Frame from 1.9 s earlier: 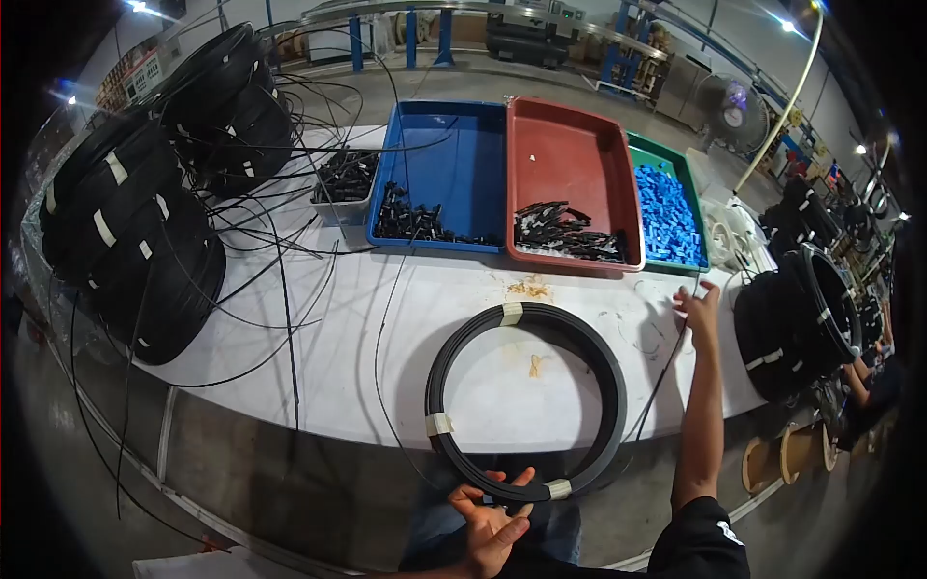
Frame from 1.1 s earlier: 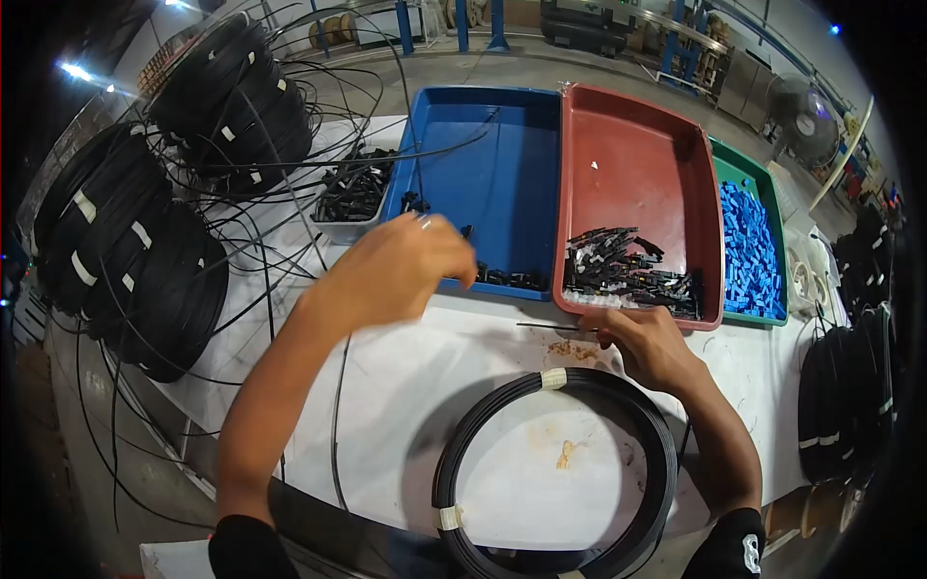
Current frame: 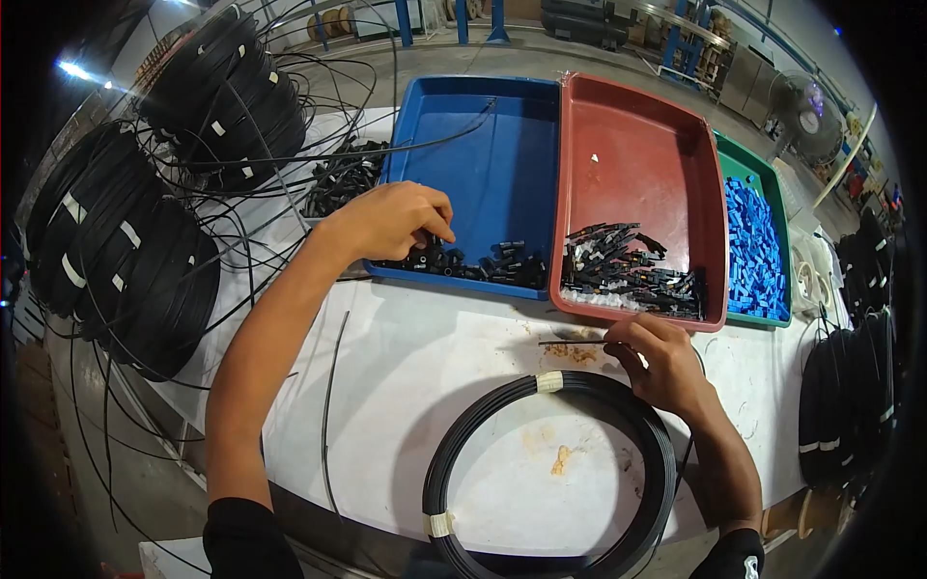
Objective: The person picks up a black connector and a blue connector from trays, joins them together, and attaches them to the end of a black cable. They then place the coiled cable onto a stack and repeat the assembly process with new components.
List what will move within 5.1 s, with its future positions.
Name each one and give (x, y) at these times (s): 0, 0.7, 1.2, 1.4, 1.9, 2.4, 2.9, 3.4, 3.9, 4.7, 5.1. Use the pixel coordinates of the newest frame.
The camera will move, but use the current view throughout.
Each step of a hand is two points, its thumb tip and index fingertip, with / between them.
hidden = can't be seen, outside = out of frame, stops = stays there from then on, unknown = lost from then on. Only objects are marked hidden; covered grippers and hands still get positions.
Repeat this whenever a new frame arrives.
coiled black cable: (550, 483) (553, 481) (559, 492) (560, 491) (562, 491) (599, 515) (600, 506) (564, 488) (561, 479) (586, 504) (585, 506)
small black connector cap: hidden hidden hidden (455, 256) (450, 231) (610, 309) (634, 324) hidden hidden hidden hidden
slim black connector: hidden hidden hidden hidden hidden hidden hidden hidden (636, 217) (648, 234) (631, 229)
left hand: (423, 244)/(447, 237) (460, 251)/(463, 245) (455, 264)/(476, 259) (452, 261)/(463, 256) (465, 241)/(474, 234) (597, 315)/(609, 303) (612, 325)/(626, 316) (581, 253)/(586, 238) (628, 225)/(640, 205) (645, 255)/(643, 221) (637, 252)/(643, 206)
right hand: (613, 350)/(613, 340) (630, 342)/(612, 328) (636, 355)/(621, 333) (634, 355)/(620, 334) (638, 352)/(625, 334) (677, 341)/(677, 330) (683, 351)/(684, 336) (628, 364)/(624, 352) (627, 369)/(618, 347) (680, 323)/(678, 305) (683, 330)/(679, 314)

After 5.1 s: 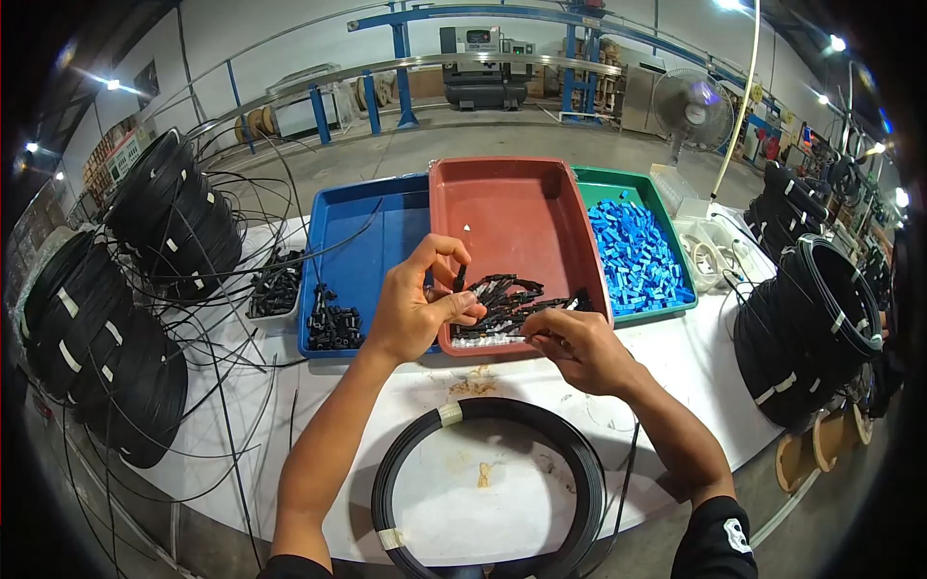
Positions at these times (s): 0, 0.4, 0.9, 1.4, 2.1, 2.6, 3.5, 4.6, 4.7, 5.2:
coiled black cable: (488, 492) (489, 493) (488, 492) (494, 492) (518, 479) (501, 487) (489, 488) stops
slim black connector: (461, 278) (464, 293) (471, 311) hidden hidden hidden hidden hidden hidden hidden
slim black connector: hidden hidden hidden hidden (537, 298) (514, 271) (468, 285) (502, 310) (504, 313) (511, 317)
left hand: (471, 293)/(465, 259) (476, 301)/(463, 272) (463, 307)/(477, 300) (457, 318)/(477, 304) (525, 312)/(533, 299) (518, 286)/(509, 249) (484, 286)/(481, 254) (495, 300)/(476, 271) (496, 299)/(473, 269) (500, 306)/(490, 282)
right hand: (539, 339)/(531, 328) (538, 345)/(540, 336) (543, 336)/(544, 326) (584, 289)/(581, 280) (597, 283)/(595, 274) (568, 312)/(563, 303) (552, 332)/(545, 320) (551, 332)/(550, 323) (552, 331)/(552, 322) (555, 338)/(554, 330)

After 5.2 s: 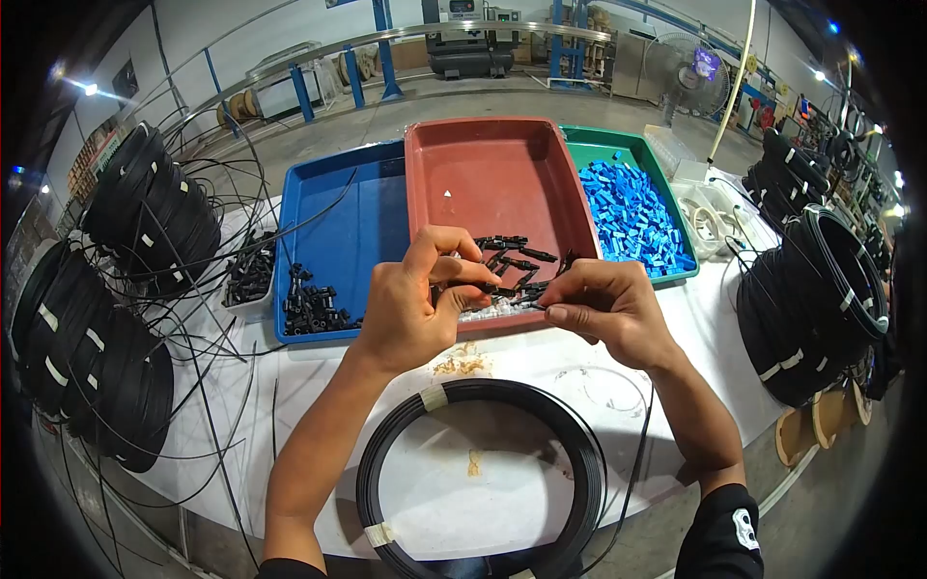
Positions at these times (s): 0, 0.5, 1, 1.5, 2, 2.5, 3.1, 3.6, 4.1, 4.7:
small black connector cap: hidden hidden hidden hidden (569, 321) (536, 327) (553, 366) hidden hidden (561, 312)
slim black connector: (492, 291) (495, 304) (500, 308) (496, 305) (494, 317) (493, 327) (541, 365) (512, 313) (505, 315) (520, 315)
left hand: (480, 278)/(465, 252) (491, 300)/(487, 269) (492, 304)/(483, 265) (510, 321)/(466, 257) (509, 328)/(447, 282) (516, 338)/(437, 284) (527, 394)/(516, 385) (503, 306)/(453, 279) (503, 311)/(447, 283) (534, 338)/(466, 286)
right hand: (545, 314)/(544, 305) (538, 321)/(536, 311) (543, 320)/(535, 310) (552, 321)/(544, 306) (579, 328)/(571, 299) (550, 337)/(550, 324) (573, 362)/(565, 348) (555, 332)/(549, 305) (543, 330)/(538, 309) (558, 320)/(557, 303)

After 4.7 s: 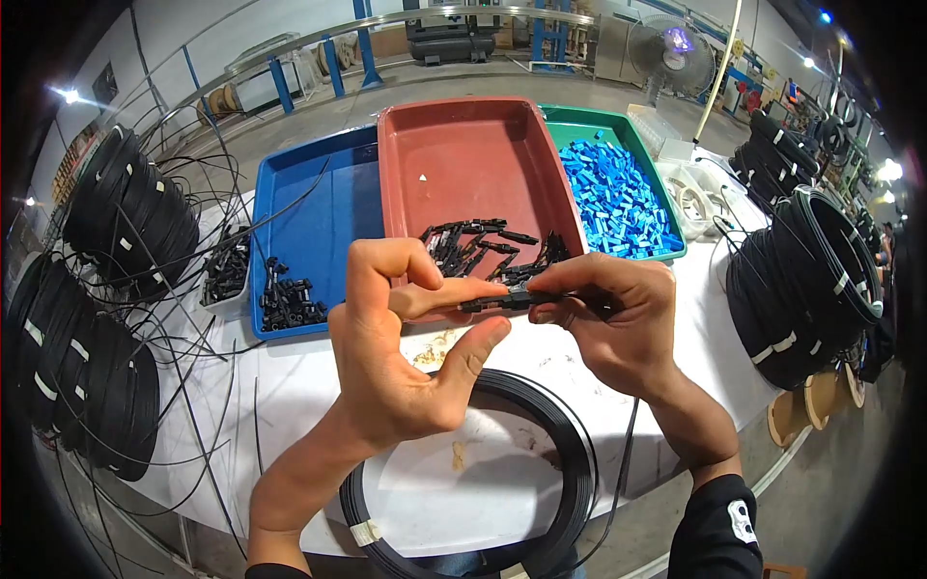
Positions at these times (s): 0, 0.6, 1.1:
slim black connector: (495, 303) (491, 307) (474, 307)
left hand: (509, 328)/(430, 274) (468, 317)/(437, 251) (462, 308)/(459, 266)
right hand: (537, 307)/(534, 289) (529, 309)/(528, 294) (508, 321)/(511, 301)

